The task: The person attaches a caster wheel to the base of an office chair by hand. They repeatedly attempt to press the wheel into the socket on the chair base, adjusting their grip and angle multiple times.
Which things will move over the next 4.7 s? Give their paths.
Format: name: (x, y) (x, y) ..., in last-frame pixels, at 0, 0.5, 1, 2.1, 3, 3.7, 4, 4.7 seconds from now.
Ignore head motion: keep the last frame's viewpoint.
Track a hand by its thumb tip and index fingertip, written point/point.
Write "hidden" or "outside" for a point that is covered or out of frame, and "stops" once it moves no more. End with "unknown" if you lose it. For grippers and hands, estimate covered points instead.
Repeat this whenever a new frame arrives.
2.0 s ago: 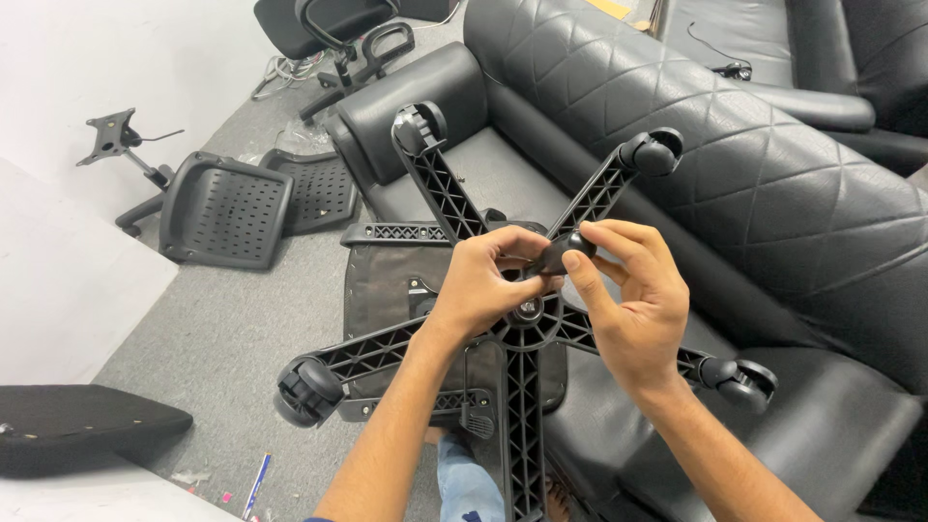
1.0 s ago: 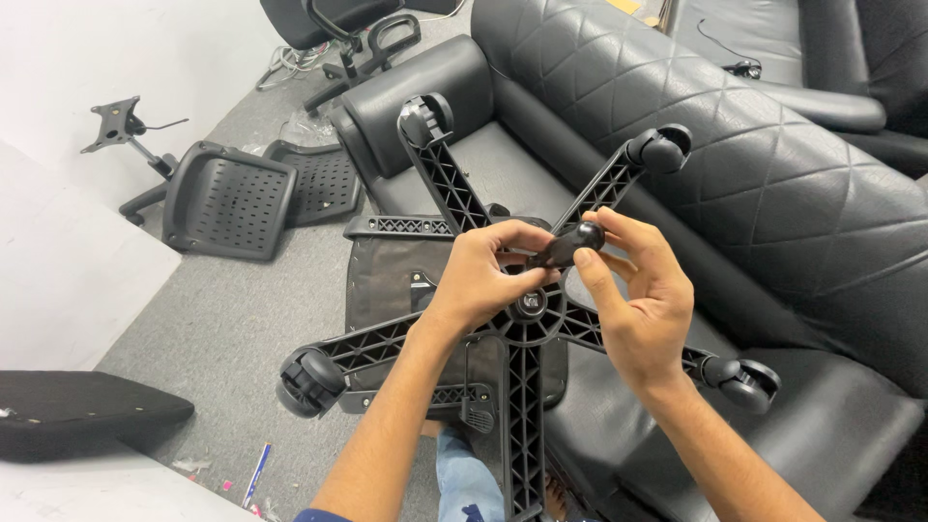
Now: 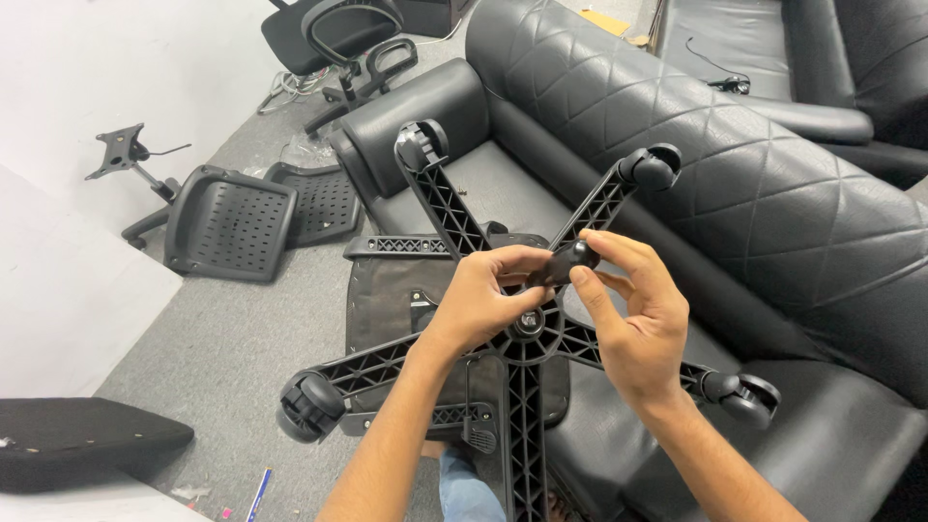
black-handled screwdriver: (564, 262) (560, 263) (561, 265) (560, 265) (563, 263) (584, 282) (699, 296) (736, 317)
left hand: (548, 294)/(558, 260) (548, 294)/(559, 262) (551, 295)/(556, 258) (546, 295)/(550, 262) (548, 292)/(554, 258) (560, 302)/(569, 272) (621, 314)/(621, 282) (609, 330)/(623, 322)
right hand: (579, 277)/(587, 241) (580, 279)/(585, 244) (582, 279)/(584, 250) (575, 283)/(581, 249) (588, 274)/(590, 242) (585, 301)/(601, 248) (741, 306)/(765, 262) (772, 319)/(801, 280)

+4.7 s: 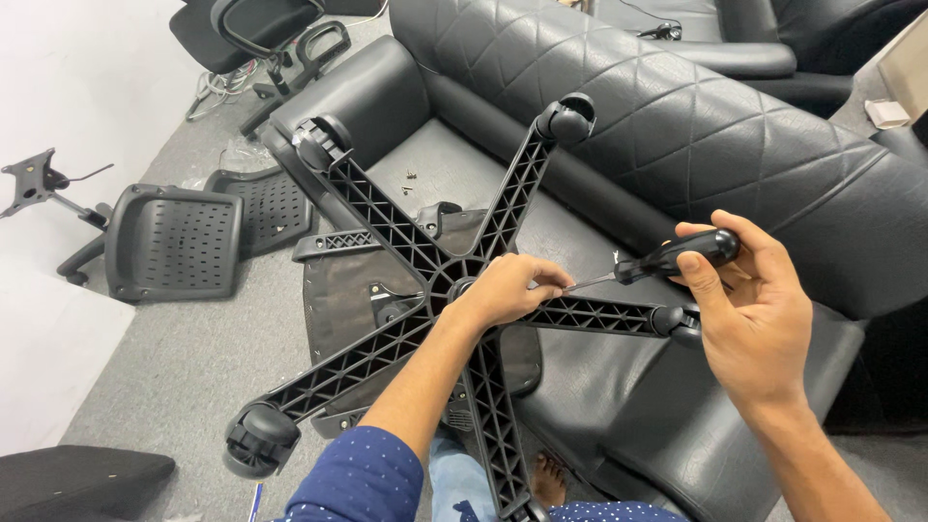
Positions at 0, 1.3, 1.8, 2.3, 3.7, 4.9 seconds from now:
black-handled screwdriver: (664, 261) (590, 263) (595, 266) stops
right hand: (688, 258)/(711, 215) (607, 262)/(612, 230) (621, 269)/(622, 243) (631, 266)/(626, 243) (619, 272)/(632, 248) (614, 267)/(630, 247)

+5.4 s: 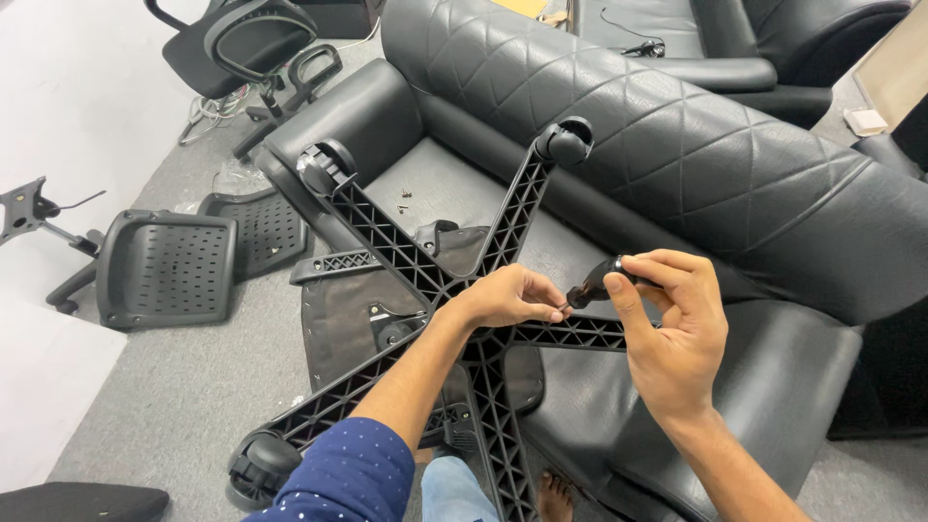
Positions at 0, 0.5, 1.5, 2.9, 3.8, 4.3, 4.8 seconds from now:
black-handled screwdriver: (594, 284) (593, 283) (595, 283) (589, 295) (579, 300) (590, 294) (580, 282)
left hand: (558, 320)/(567, 308) (557, 319)/(568, 312) (592, 314)/(601, 290) (593, 318)/(594, 279) (593, 319)/(594, 291) (593, 311)/(600, 281) (576, 304)/(585, 266)
right hand: (612, 282)/(625, 262) (605, 287)/(620, 262) (624, 284)/(618, 260) (607, 294)/(617, 274) (613, 296)/(604, 282) (617, 294)/(616, 272) (603, 283)/(610, 252)

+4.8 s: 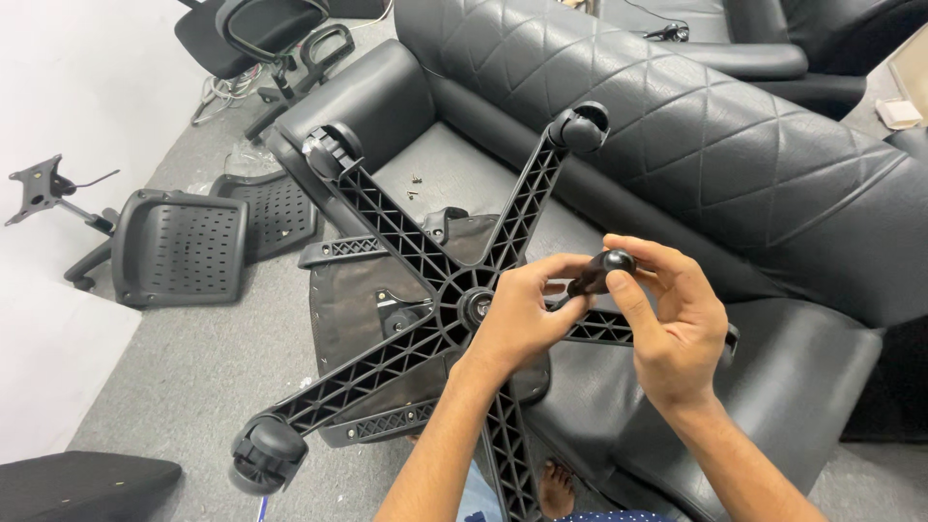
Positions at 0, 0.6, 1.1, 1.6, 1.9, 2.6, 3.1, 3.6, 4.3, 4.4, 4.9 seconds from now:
left hand: (589, 297)/(600, 259) (586, 296)/(594, 261) (590, 305)/(597, 265) (600, 295)/(600, 268) (590, 300)/(602, 260) (591, 291)/(602, 252) (593, 298)/(607, 257) (595, 296)/(610, 255) (598, 299)/(604, 261) (598, 301)/(607, 256) (607, 303)/(612, 258)
right hand: (618, 277)/(628, 245) (613, 275)/(613, 252) (602, 279)/(610, 258) (613, 280)/(624, 254) (629, 274)/(628, 253) (629, 271)/(635, 242) (629, 277)/(635, 248) (632, 278)/(643, 247) stops

